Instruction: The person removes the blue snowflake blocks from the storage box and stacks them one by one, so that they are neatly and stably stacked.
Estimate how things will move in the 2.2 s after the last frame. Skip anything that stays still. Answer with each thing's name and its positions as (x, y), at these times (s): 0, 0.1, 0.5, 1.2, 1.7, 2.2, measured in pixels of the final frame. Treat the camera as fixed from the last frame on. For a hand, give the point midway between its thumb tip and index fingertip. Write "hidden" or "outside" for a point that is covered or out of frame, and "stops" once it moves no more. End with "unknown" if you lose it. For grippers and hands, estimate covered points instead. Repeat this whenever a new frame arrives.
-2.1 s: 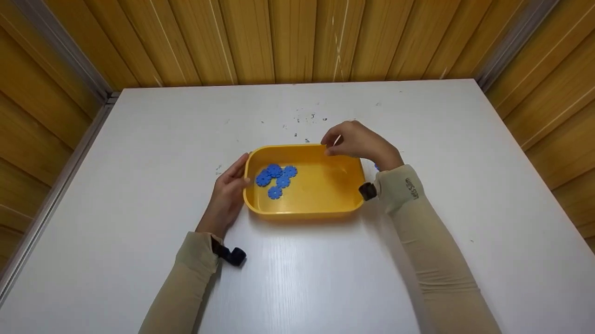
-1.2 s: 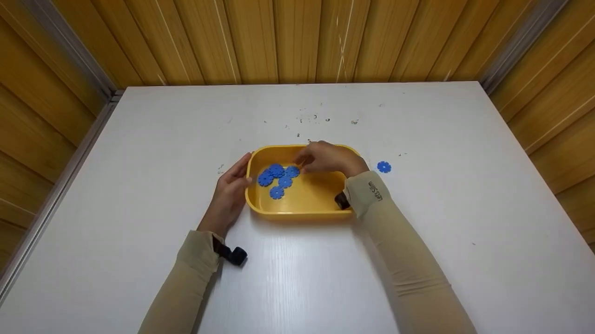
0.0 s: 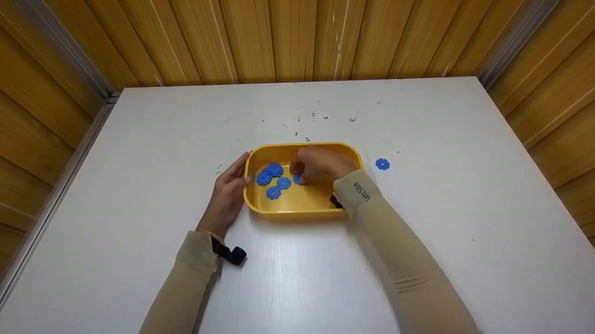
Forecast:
blue snowflake block: (299, 179) (300, 180) (303, 182) (305, 183) (309, 180) (313, 171)
right hand: (301, 182) (303, 184) (307, 186) (309, 184) (313, 179) (318, 170)

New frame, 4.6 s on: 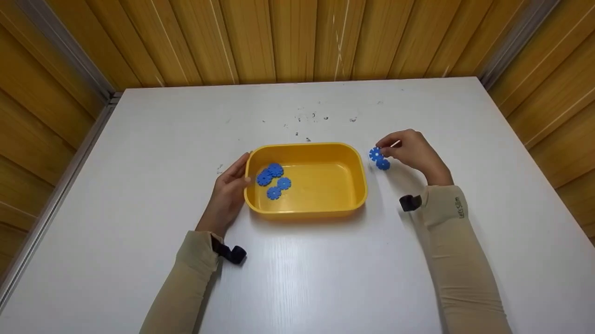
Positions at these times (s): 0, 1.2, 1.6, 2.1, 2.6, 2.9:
blue snowflake block: (376, 154) (383, 163) stops
right hand: (385, 152) (393, 161) (393, 163) (392, 162) (388, 154) (381, 147)

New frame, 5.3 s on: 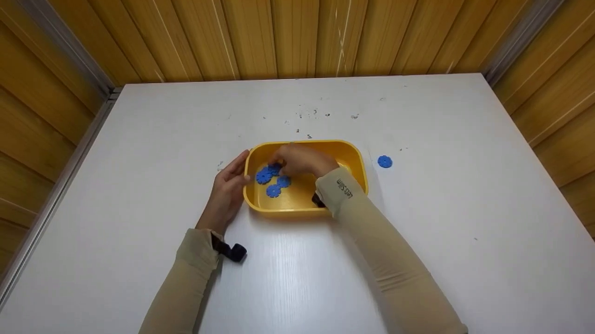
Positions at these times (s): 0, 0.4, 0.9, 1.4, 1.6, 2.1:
blue snowflake block: (275, 169) (279, 175) (282, 177) (287, 179) (290, 180) (297, 173)
right hand: (279, 174) (283, 179) (286, 181) (291, 179) (292, 179) (300, 172)

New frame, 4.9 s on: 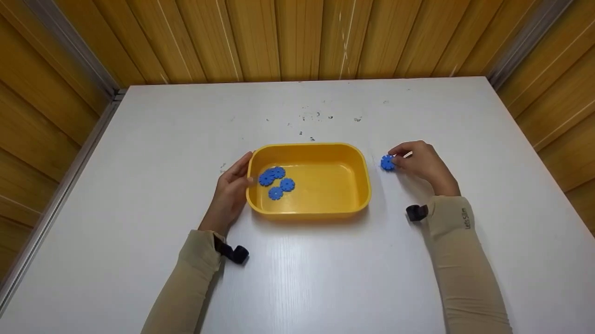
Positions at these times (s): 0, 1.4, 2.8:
right hand: (397, 160) (398, 162) (357, 143)

